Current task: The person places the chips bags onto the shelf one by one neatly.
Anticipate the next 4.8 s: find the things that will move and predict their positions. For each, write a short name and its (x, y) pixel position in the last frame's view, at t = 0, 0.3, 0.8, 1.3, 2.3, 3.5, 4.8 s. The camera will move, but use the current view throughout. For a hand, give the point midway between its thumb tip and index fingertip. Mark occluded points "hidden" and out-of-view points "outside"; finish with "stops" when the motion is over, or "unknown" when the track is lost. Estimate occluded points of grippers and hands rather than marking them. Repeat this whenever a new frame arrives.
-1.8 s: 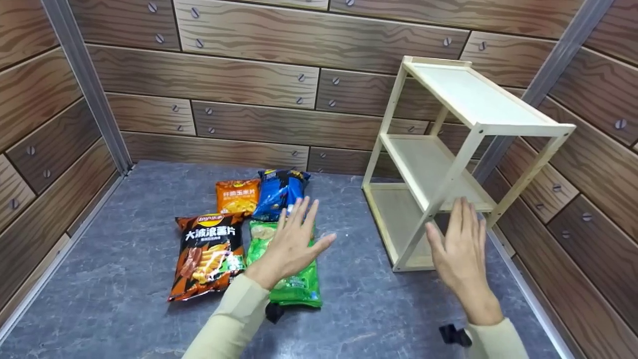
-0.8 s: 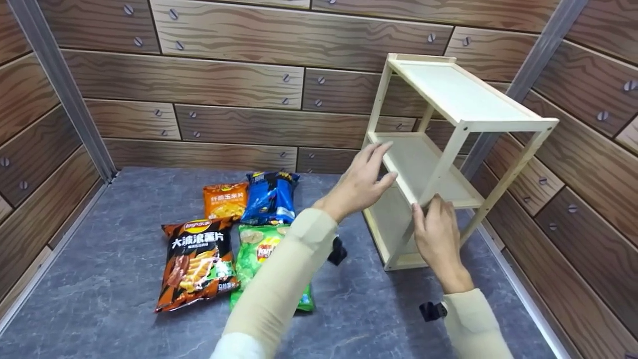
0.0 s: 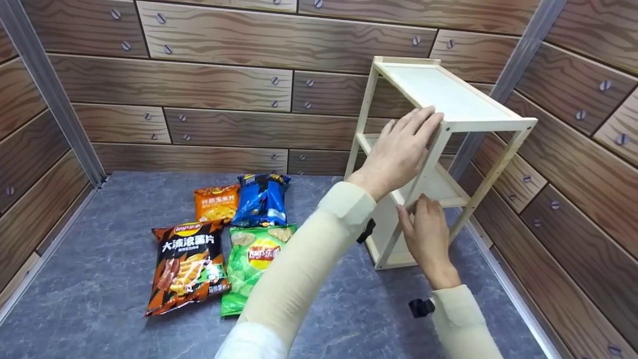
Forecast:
three-tier wooden shelf: (415, 170) (413, 171) (409, 174) (401, 181) (394, 185) (392, 187) (381, 181)
left hand: (439, 136) (439, 138) (436, 143) (396, 131) (330, 125) (335, 165) (333, 184)
right hand: (411, 212) (413, 215) (420, 216) (425, 226) (433, 236) (453, 231) (464, 199)

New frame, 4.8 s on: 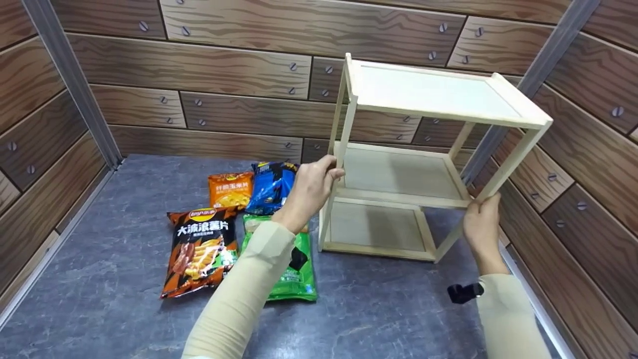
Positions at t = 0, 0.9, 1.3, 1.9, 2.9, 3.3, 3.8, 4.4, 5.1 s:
left hand: (351, 175) (352, 179) (346, 182) (332, 187) (301, 228) (300, 246) (302, 265) (305, 276) (293, 267)
right hand: (485, 197) (481, 193) (479, 194) (478, 197) (496, 125) (484, 113) stops

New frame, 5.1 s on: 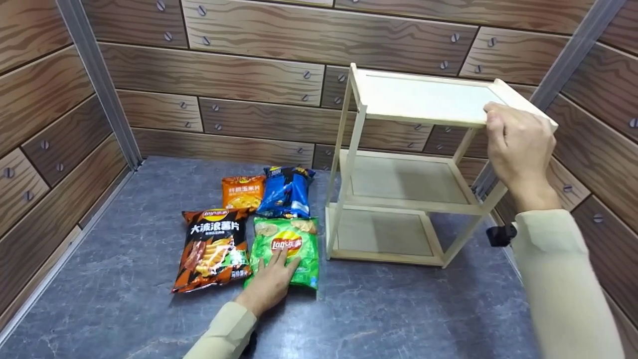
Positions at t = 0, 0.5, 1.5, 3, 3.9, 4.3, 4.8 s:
green Lay's chips bag: (284, 253) (283, 247) (293, 234) (321, 244) (369, 200) (389, 182) (405, 165)
left hand: (300, 269) (297, 259) (287, 244) (305, 247) (347, 201) (363, 183) (386, 176)

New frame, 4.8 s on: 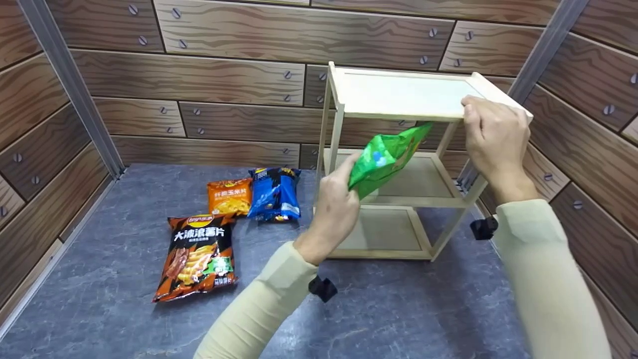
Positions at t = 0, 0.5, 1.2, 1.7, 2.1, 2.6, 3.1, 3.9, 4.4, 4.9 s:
green Lay's chips bag: (385, 162) (402, 181) (397, 183) (408, 181) (415, 179) stops
left hand: (368, 174) (402, 188) (417, 198) (430, 205) (439, 203) (445, 205) (459, 201) (418, 216) (357, 230) (312, 235)

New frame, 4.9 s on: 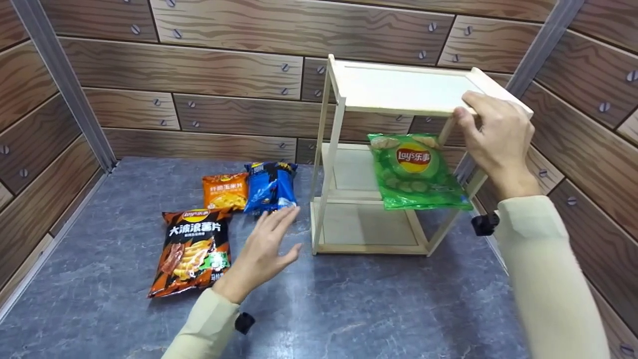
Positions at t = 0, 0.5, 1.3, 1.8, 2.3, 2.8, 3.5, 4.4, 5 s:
black and orange chips bag: (192, 250) (192, 250) (192, 250) (194, 250) (193, 246) (205, 239) (232, 237) (273, 252) (306, 253)
left hand: (310, 230) (265, 234) (238, 256) (230, 263) (224, 255) (223, 249) (237, 248) (270, 262) (299, 264)

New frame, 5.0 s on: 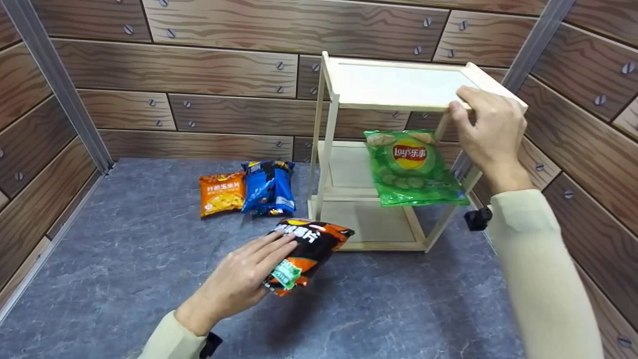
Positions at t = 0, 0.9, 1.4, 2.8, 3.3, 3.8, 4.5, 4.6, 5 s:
black and orange chips bag: (302, 251) (339, 243) (366, 214) (364, 157) (360, 160) stops
left hand: (296, 263) (331, 252) (352, 226) (385, 154) (386, 161) (394, 180) (395, 181) (392, 182) (375, 186)

